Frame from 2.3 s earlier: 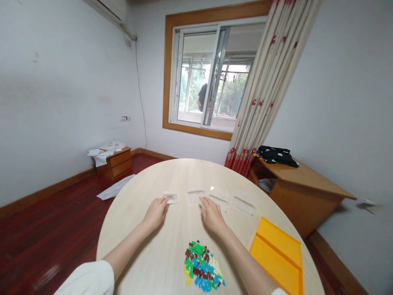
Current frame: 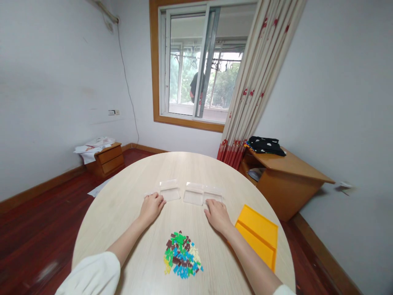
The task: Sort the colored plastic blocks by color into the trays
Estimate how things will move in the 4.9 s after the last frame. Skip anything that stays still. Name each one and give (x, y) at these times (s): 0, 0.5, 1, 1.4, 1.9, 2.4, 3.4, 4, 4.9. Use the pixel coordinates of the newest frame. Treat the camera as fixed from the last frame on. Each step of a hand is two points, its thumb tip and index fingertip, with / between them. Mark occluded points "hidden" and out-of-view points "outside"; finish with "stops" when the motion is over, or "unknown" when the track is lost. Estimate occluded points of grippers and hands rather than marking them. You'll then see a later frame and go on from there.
yellow plastic tray: (257, 235) (257, 235) (257, 235) (257, 235) (252, 219) (241, 205) stops
pile of colored plastic blocks: (182, 255) (182, 255) (182, 255) (182, 255) (182, 255) (182, 255) (177, 256) (171, 245) (184, 241)
left hand: (164, 200)/(162, 202) (162, 200)/(161, 202) (162, 199)/(162, 203) (163, 201)/(165, 195) (155, 199)/(159, 195) (153, 196)/(158, 191) (159, 216)/(162, 207) (172, 261)/(170, 230) (157, 213)/(161, 208)
right hand: (207, 209)/(206, 203) (198, 200)/(200, 197) (197, 202)/(198, 202) (208, 210)/(208, 201) (231, 228)/(235, 217) (223, 210)/(219, 207) (173, 279)/(172, 240) (175, 246)/(174, 229) (195, 222)/(191, 216)

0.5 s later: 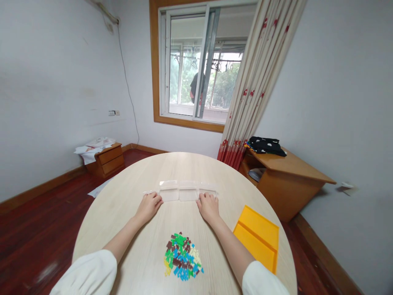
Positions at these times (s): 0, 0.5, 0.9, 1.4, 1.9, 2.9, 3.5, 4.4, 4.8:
yellow plastic tray: (257, 236) (257, 236) (257, 236) (253, 220) (241, 206) stops
pile of colored plastic blocks: (182, 256) (182, 256) (182, 256) (182, 256) (182, 256) (177, 257) (171, 246) (184, 242) (184, 242)
left hand: (162, 201)/(161, 203) (162, 200)/(162, 203) (163, 202)/(165, 196) (156, 200)/(160, 196) (153, 196)/(158, 191) (159, 217)/(163, 208) (172, 263)/(170, 231) (157, 214)/(161, 209) (145, 196)/(143, 185)
right hand: (198, 200)/(200, 198) (198, 203)/(199, 203) (208, 211)/(209, 201) (231, 229)/(236, 218) (223, 211)/(220, 208) (173, 281)/(172, 242) (176, 247)/(174, 230) (196, 224)/(191, 217) (193, 226)/(189, 220)

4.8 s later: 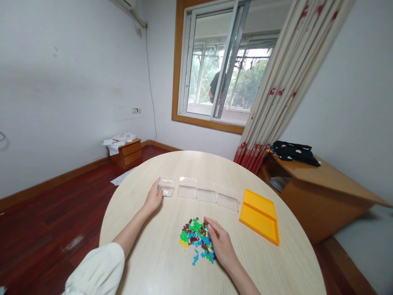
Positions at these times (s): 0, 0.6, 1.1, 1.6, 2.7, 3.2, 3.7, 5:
small clear plastic box: (166, 189) (163, 193) (162, 196) (164, 196) (169, 196) stops
small brown block: hidden hidden hidden hidden hidden (190, 220) (191, 220) (166, 199)
left hand: (162, 188)/(161, 179) (156, 184)/(157, 186) (157, 186)/(154, 187) (159, 190)/(157, 192) (190, 213)/(192, 216) (191, 220)/(192, 221) (189, 222)/(191, 221) (187, 227)/(188, 227)
right hand: (207, 225)/(203, 218) (207, 224)/(202, 219) (202, 231)/(197, 224) (207, 228)/(201, 228) (212, 220)/(207, 220) (210, 228)/(206, 230) stops

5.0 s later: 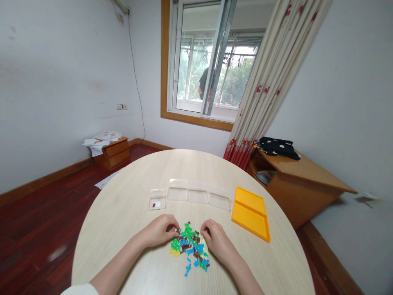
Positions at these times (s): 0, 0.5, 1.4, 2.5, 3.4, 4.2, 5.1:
small brown block: (179, 232) (178, 231) (156, 199) (151, 204) stops
left hand: (178, 234)/(179, 233) (176, 234)/(179, 235) (155, 201)/(159, 199) (175, 230)/(178, 233) (175, 228)/(178, 231) (174, 223)/(178, 226) (158, 202)/(160, 202)
right hand: (204, 230)/(200, 233) (208, 229)/(201, 229) (221, 200)/(217, 198) (203, 226)/(198, 228) (193, 224)/(184, 219) (194, 224)/(187, 219) (192, 227)/(189, 230)

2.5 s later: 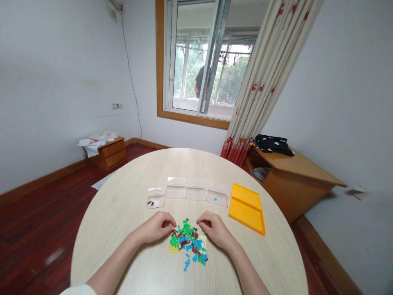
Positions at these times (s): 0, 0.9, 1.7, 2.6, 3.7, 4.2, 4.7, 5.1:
few small green blocks: hidden hidden hidden hidden (193, 220) (194, 219) (194, 217) (191, 202)
left hand: (174, 227)/(176, 230) (174, 225)/(177, 228) (173, 220)/(177, 224) (156, 200)/(158, 201) (177, 221)/(180, 222) (178, 218)/(179, 220) (174, 194)/(178, 194) (172, 200)/(177, 199)
right hand: (201, 223)/(196, 225) (192, 221)/(183, 216) (193, 221)/(185, 216) (191, 224)/(188, 227) (195, 221)/(190, 222) (197, 221)/(192, 222) (199, 220)/(192, 220) (192, 205)/(187, 205)

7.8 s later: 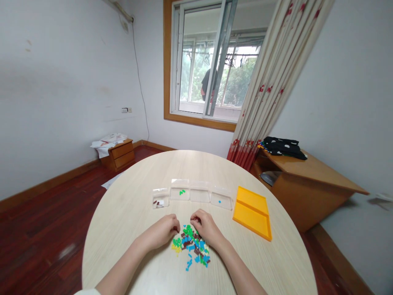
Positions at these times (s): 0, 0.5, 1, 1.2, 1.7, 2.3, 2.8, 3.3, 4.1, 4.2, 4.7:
left hand: (174, 232)/(180, 235) (176, 227)/(180, 230) (157, 200)/(160, 201) (157, 201)/(161, 198) (168, 213)/(167, 219) (172, 233)/(176, 231) (176, 228)/(179, 227) (177, 202)/(179, 200) (182, 223)/(188, 223) (181, 225)/(188, 225) (181, 227)/(188, 228)
right hand: (193, 221)/(190, 223) (192, 220)/(190, 222) (166, 200)/(161, 201) (165, 199)/(159, 198) (188, 217)/(184, 218) (190, 232)/(189, 228) (191, 227)/(187, 229) (186, 197)/(186, 199) (193, 224)/(188, 225) (193, 225)/(188, 226) (205, 232)/(198, 233)

